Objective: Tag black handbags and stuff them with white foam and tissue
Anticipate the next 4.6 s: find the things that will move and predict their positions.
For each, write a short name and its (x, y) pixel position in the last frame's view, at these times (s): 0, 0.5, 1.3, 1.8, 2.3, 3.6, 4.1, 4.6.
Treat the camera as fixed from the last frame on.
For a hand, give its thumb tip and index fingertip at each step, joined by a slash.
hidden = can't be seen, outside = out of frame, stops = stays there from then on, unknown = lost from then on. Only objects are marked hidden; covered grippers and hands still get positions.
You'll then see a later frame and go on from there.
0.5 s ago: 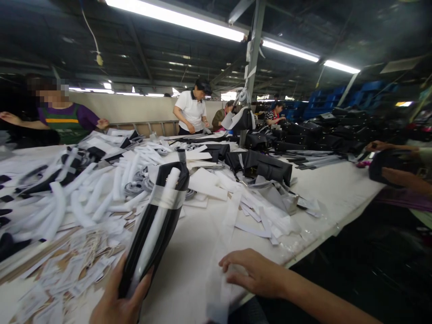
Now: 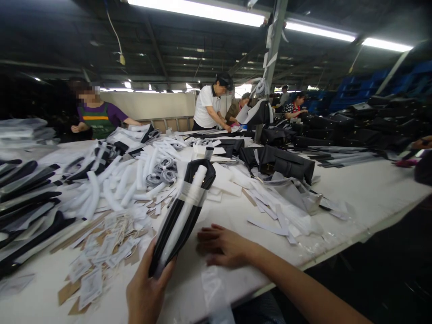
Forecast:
black handbag with white wrapping: (182, 216) (195, 218) (219, 254) (209, 250) stops
translucent wrapping strip: (213, 283) (213, 283) hidden hidden hidden (224, 285) (212, 245) (210, 225)
left hand: (168, 256)/(154, 239) (168, 260)/(163, 239) (192, 286)/(209, 274) (194, 284)/(210, 275) (194, 285)/(209, 273) (195, 287)/(207, 276) (193, 284)/(208, 273) (196, 281)/(209, 272)
right hand: (208, 268)/(196, 250) (206, 224)/(196, 224) (211, 214)/(214, 215) (199, 205)/(203, 207) (224, 241)/(201, 245) (207, 253)/(204, 248) (204, 216)/(206, 220) (200, 206)/(203, 207)

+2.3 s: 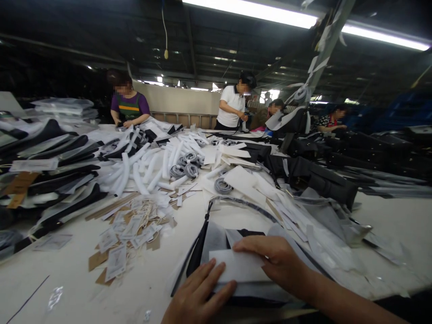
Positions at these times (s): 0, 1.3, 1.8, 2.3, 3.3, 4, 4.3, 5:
translucent wrapping strip: hidden (245, 301) (235, 252) (231, 230) (226, 214) (224, 246) (225, 247) (225, 254)
left hand: (218, 292)/(235, 284) (219, 294)/(231, 286) (218, 292)/(234, 284) (221, 288)/(234, 283) (220, 288)/(235, 282) (211, 289)/(224, 276) (207, 286)/(223, 272) (213, 298)/(226, 284)
right hand: (259, 255)/(234, 252) (230, 260)/(227, 254) (231, 220)/(231, 224) (224, 208)/(226, 209) (224, 202)/(224, 206) (228, 268)/(225, 276) (229, 276)/(227, 283) (237, 276)/(233, 278)

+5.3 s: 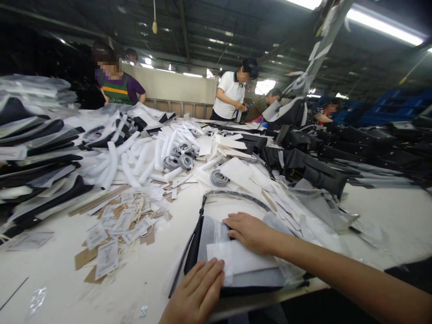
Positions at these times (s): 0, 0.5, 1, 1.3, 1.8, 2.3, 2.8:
left hand: (211, 291)/(224, 277) (213, 288)/(227, 276) (215, 288)/(229, 273) (220, 284)/(232, 269) (221, 273)/(235, 261) (222, 272)/(233, 258) (222, 271)/(234, 257)
right hand: (226, 231)/(222, 224) (217, 231)/(211, 226) outside outside outside outside outside

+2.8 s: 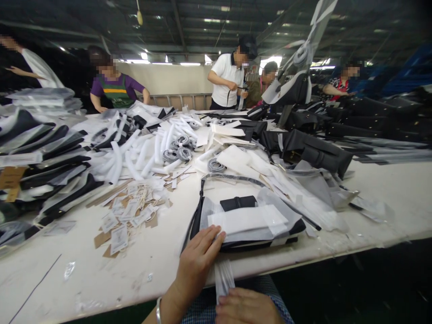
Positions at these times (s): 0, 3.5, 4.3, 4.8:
piece of clear tape: hidden hidden (377, 208) (260, 247)
right hand: outside (376, 208)/(366, 212) (401, 229)/(381, 222) (257, 259)/(259, 255)

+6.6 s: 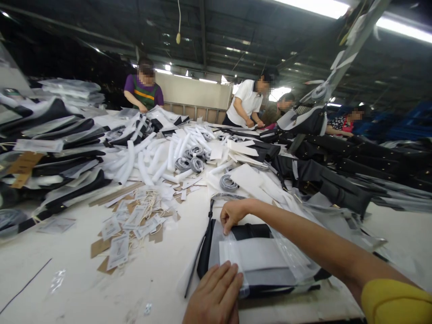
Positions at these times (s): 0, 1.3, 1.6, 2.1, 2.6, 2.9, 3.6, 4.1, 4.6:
black handbag with white wrapping: (257, 254) (258, 257) (257, 251) (256, 250) (276, 261) (271, 253) (275, 255) (277, 257) (314, 298)
translucent wrapping strip: (230, 252) (232, 254) (232, 260) (236, 268) hidden hidden hidden hidden hidden
rolled strap in plastic: (229, 184) (229, 184) hidden hidden hidden hidden hidden (219, 190) (222, 189)
piece of clear tape: (234, 259) (234, 271) (233, 273) hidden hidden hidden hidden hidden hidden
left hand: (226, 294)/(242, 278) (204, 242)/(205, 228) (199, 238)/(199, 213) (240, 209)/(247, 240) (214, 214)/(222, 191) (219, 216)/(233, 209) unknown
right hand: (224, 234)/(227, 228) (289, 233)/(286, 220) (293, 227)/(294, 205) (278, 215)/(274, 198) (292, 237)/(278, 226) (275, 244)/(262, 239) unknown

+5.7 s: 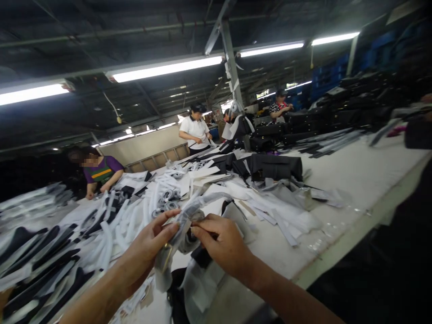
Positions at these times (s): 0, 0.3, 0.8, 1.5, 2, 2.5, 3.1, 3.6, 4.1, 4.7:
black handbag with white wrapping: (203, 270) (210, 259) (205, 266) (202, 271) (201, 268) (193, 270) (188, 276) (192, 276) (194, 276) (191, 275)
rolled strap in plastic: (190, 229) (181, 220) (174, 231) (175, 232) (175, 229) (174, 233) (168, 237) (172, 234) (175, 228) (180, 226)
brown cardboard strip: hidden hidden hidden hidden (265, 226) (203, 239) (192, 237) (193, 234) (184, 231) hidden
left hand: (181, 219)/(182, 209) (173, 210)/(174, 206) (168, 227)/(162, 220) (169, 226)/(165, 219) (170, 224)/(165, 218) (168, 224)/(167, 222) (166, 228)/(167, 223) (172, 228)/(172, 222) (173, 226)/(170, 220) (176, 229)/(175, 220)
right hand: (194, 228)/(190, 238) (270, 224)/(271, 218) (296, 236)/(291, 239) (290, 233)/(292, 238) (263, 228)/(262, 235) (213, 239)/(220, 255) (183, 236)/(189, 247) (190, 234)/(194, 247) (180, 224)/(187, 240) (179, 221)/(178, 231)

